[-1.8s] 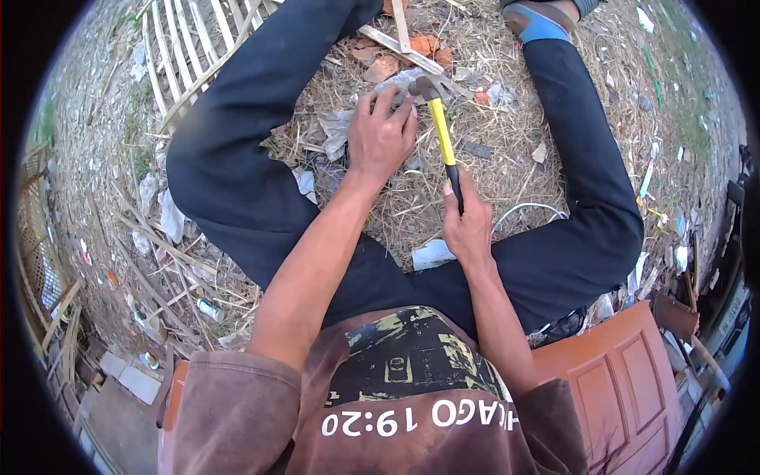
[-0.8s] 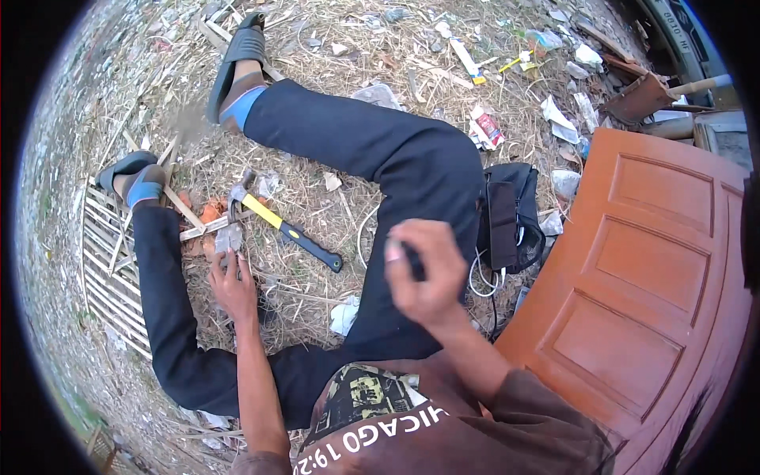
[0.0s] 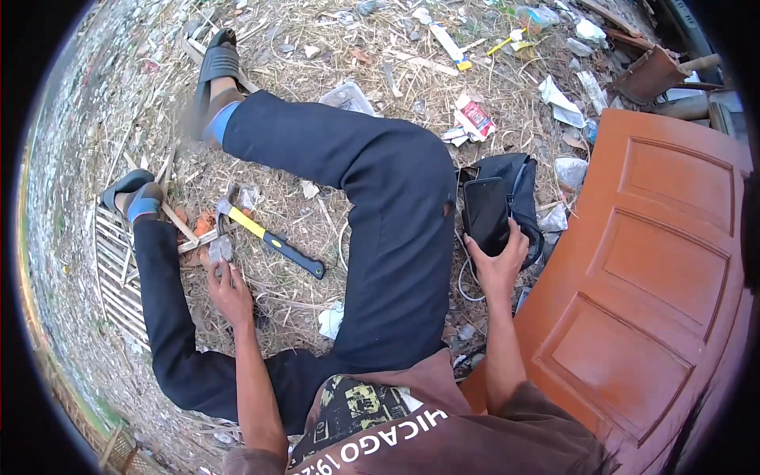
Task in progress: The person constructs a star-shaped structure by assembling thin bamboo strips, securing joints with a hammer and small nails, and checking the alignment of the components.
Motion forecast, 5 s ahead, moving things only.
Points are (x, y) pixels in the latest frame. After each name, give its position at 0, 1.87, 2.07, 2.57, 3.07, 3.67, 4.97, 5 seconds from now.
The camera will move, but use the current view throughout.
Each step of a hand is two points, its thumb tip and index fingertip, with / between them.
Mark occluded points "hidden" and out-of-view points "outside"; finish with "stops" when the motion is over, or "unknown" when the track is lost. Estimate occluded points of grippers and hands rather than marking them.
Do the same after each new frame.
left hand: (231, 269)/(222, 259) (233, 270)/(222, 259) (233, 270)/(222, 259) (230, 268)/(221, 260) (236, 268)/(226, 261) (244, 269)/(234, 258) (250, 268)/(244, 260) (253, 268)/(247, 260)
right hand: (471, 241)/(513, 219) (471, 240)/(511, 220) (472, 239)/(512, 220) (471, 239)/(511, 221) (487, 224)/(516, 204) (233, 252)/(225, 241) (256, 258)/(258, 251) (260, 259)/(262, 252)

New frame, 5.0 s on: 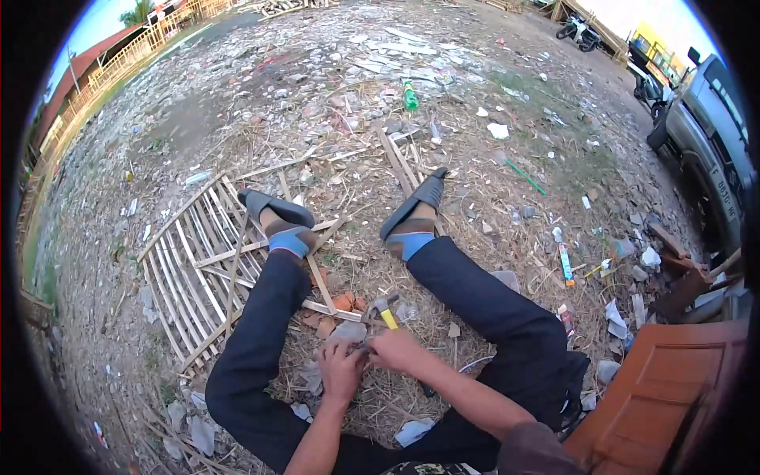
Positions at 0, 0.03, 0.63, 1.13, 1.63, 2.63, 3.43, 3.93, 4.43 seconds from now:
thin bamboo strip: (330, 311) (330, 311) (343, 309) (327, 312) (307, 307) (320, 318) (316, 318) (318, 319) (330, 326)
left hand: (364, 358)/(364, 349) (367, 360)/(368, 351) (353, 314)/(348, 300) (325, 292)/(324, 296) (324, 296)/(319, 298) (341, 314)/(336, 318) (340, 317)/(331, 319) (342, 320)/(332, 321) (340, 322)/(324, 321)
right hand: (375, 354)/(378, 349) (378, 356)/(381, 352) (409, 357)/(409, 354) (412, 374)/(410, 366) (411, 375)/(410, 367) (403, 375)/(404, 367) (396, 377)/(396, 369) stops

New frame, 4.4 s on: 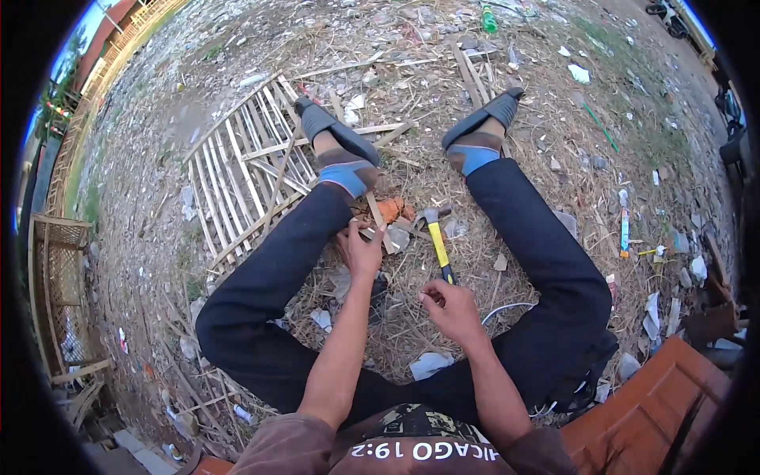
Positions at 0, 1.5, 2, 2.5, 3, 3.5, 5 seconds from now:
left hand: (380, 230)/(364, 227) (378, 254)/(371, 241) (380, 254)/(372, 240) (387, 251)/(373, 231) (393, 249)/(377, 229) (385, 246)/(381, 238) (390, 247)/(376, 233)
right hand: (426, 298)/(427, 290) (398, 245)/(398, 237) (395, 244)/(395, 238) (393, 241)/(393, 240) (396, 247)/(397, 242) (424, 251)/(431, 239) (440, 280)/(442, 264)

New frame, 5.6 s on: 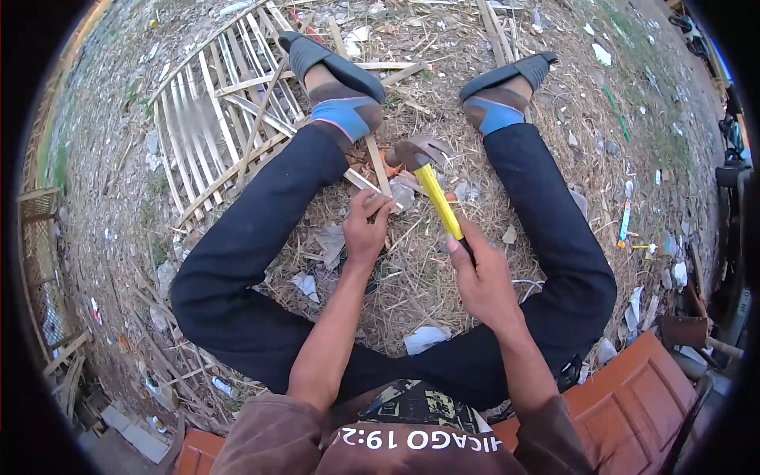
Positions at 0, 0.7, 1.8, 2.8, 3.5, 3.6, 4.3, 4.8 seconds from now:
yellow and black claw hammer: (450, 222) (449, 245) (432, 231) (438, 246) (443, 246) (443, 248) (436, 192) (429, 192)
thin bamboo strip: (378, 166) (378, 161) (378, 155) (378, 158) (377, 156) (377, 157) (374, 148) (372, 152)
left hand: (388, 205)/(372, 192) (390, 215)/(383, 187) (395, 206)/(391, 198) (396, 203)/(395, 197) (394, 200)/(394, 194) (394, 202)/(394, 196) (393, 202)/(392, 193) (390, 200)/(390, 191)
right hand: (453, 244)/(453, 220) (449, 263)/(451, 245) (443, 249)/(445, 229) (442, 264)/(442, 250) (441, 264)/(442, 249) (441, 264)/(442, 249) (426, 198)/(429, 188) (417, 195)/(416, 186)

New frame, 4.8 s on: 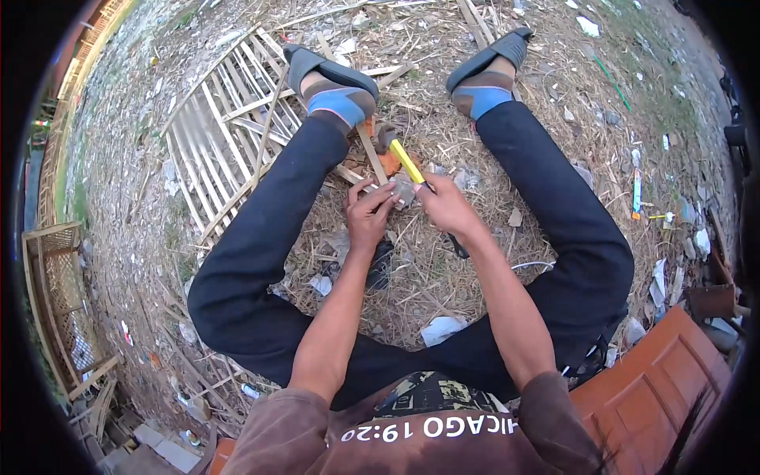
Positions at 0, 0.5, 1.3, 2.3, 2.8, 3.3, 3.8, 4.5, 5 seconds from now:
yellow and black claw hammer: (419, 182) (411, 179) (449, 223) (434, 236) (448, 239) (442, 239) (437, 228) (440, 240) (434, 241)
right hand: (417, 189)/(416, 181) (406, 185)/(404, 174) (450, 241)/(449, 227) (436, 256)/(440, 233) (446, 259)/(450, 242) (442, 258)/(446, 240) (434, 249)/(438, 226) (441, 258)/(445, 239) (435, 259)/(442, 235)

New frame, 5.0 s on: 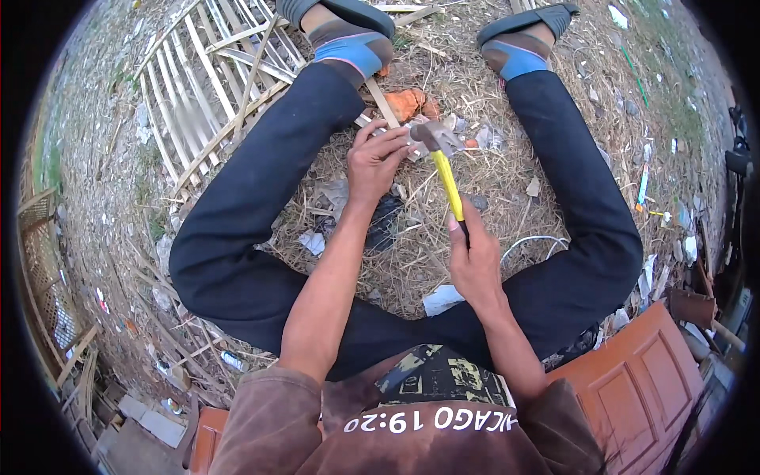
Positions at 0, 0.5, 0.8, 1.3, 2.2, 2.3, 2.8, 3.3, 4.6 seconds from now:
yellow and black claw hammer: (455, 202) (471, 197) (486, 194) (471, 193) (451, 200) (450, 199) (452, 201) (468, 193) (450, 195)
left hand: (407, 149)/(408, 138) (411, 147)/(407, 140) (411, 147)/(409, 139) (417, 158)/(411, 132) (406, 147)/(407, 133) (408, 146)/(403, 126) (405, 142)/(403, 111) stops
right hand: (455, 222)/(464, 196) (456, 217)/(464, 190) (465, 216)/(473, 190) (466, 210)/(468, 194) (448, 220)/(452, 200) (448, 220)/(452, 201) (450, 220)/(456, 200) (454, 214)/(460, 192) (450, 206)/(456, 182)

